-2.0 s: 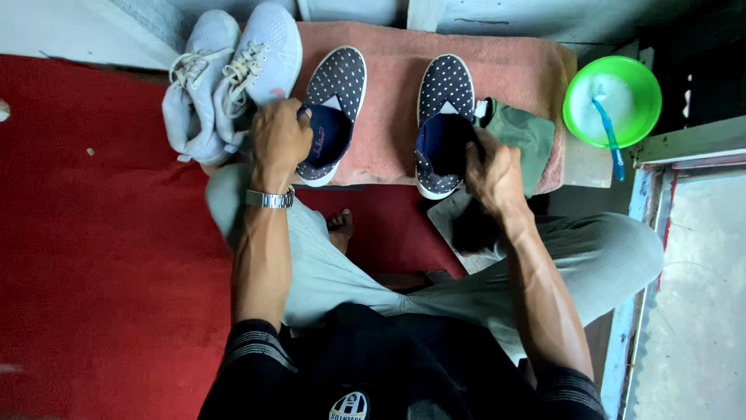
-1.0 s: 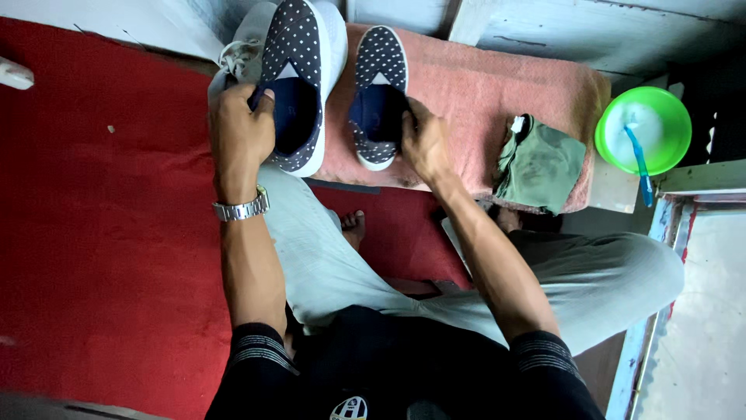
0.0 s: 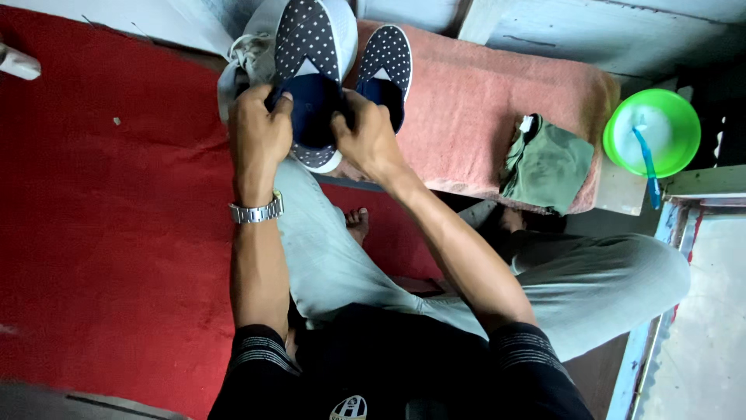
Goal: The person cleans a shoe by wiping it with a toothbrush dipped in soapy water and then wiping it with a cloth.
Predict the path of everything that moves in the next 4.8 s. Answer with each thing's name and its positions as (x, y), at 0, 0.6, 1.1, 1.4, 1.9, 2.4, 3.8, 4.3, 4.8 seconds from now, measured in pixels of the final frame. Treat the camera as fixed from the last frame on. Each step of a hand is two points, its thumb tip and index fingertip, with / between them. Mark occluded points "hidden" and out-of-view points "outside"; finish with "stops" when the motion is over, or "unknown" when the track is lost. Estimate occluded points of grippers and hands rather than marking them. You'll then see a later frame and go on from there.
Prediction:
navy polka-dot slip-on shoe: (309, 82) (472, 95) (490, 120) (484, 119) (484, 119) (483, 118) (488, 102) (490, 104) (482, 104)
navy polka-dot slip-on shoe: (384, 84) (384, 84) (384, 84) (384, 84) (382, 95) (368, 93) (377, 89) stops
left hand: (284, 92)/(283, 97) (444, 107)/(437, 107) (487, 129)/(467, 124) (420, 77)/(417, 81) (366, 92)/(353, 96) (349, 90)/(337, 92) (465, 112)/(471, 114) (470, 114)/(473, 120) (460, 111)/(462, 116)
right hand: (332, 114)/(332, 112) (493, 131)/(483, 131) (499, 148)/(498, 152) (497, 146)/(497, 151) (497, 140)/(495, 150) (496, 141)/(496, 151) (550, 164)/(595, 151) (500, 170)/(566, 147) (575, 155)/(573, 154)

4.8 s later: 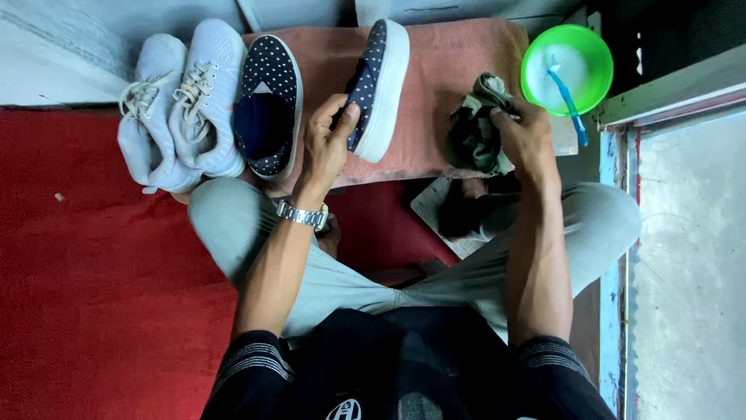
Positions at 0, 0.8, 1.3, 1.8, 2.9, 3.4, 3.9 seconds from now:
green cloth: (481, 126) (456, 127) (508, 123) (533, 19) (485, 95) (483, 88) (483, 88)
left hand: (356, 104)/(363, 107) (357, 107)/(365, 117) (356, 103)/(363, 112) (354, 102)/(360, 112) (354, 98)/(362, 105) (346, 97)/(353, 111) (361, 101)/(352, 131)
right hand: (495, 111)/(494, 111) (475, 94)/(474, 100) (564, 104)/(559, 99) outside/(602, 9) (495, 152)/(500, 155) (466, 183)/(460, 178) (581, 94)/(613, 93)

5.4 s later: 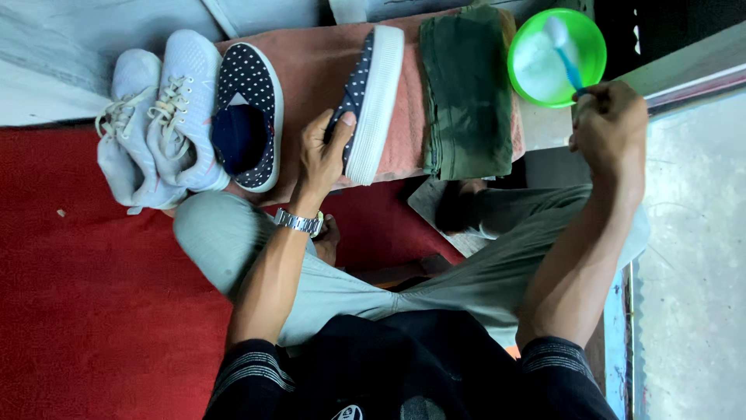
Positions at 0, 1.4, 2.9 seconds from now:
blue toothbrush: (570, 68) (422, 100) (421, 99)
left hand: (349, 117)/(341, 142) (347, 108)/(351, 114) (345, 107)/(352, 97)
right hand: (589, 104)/(576, 98) (443, 111)/(442, 106) (447, 112)/(445, 110)

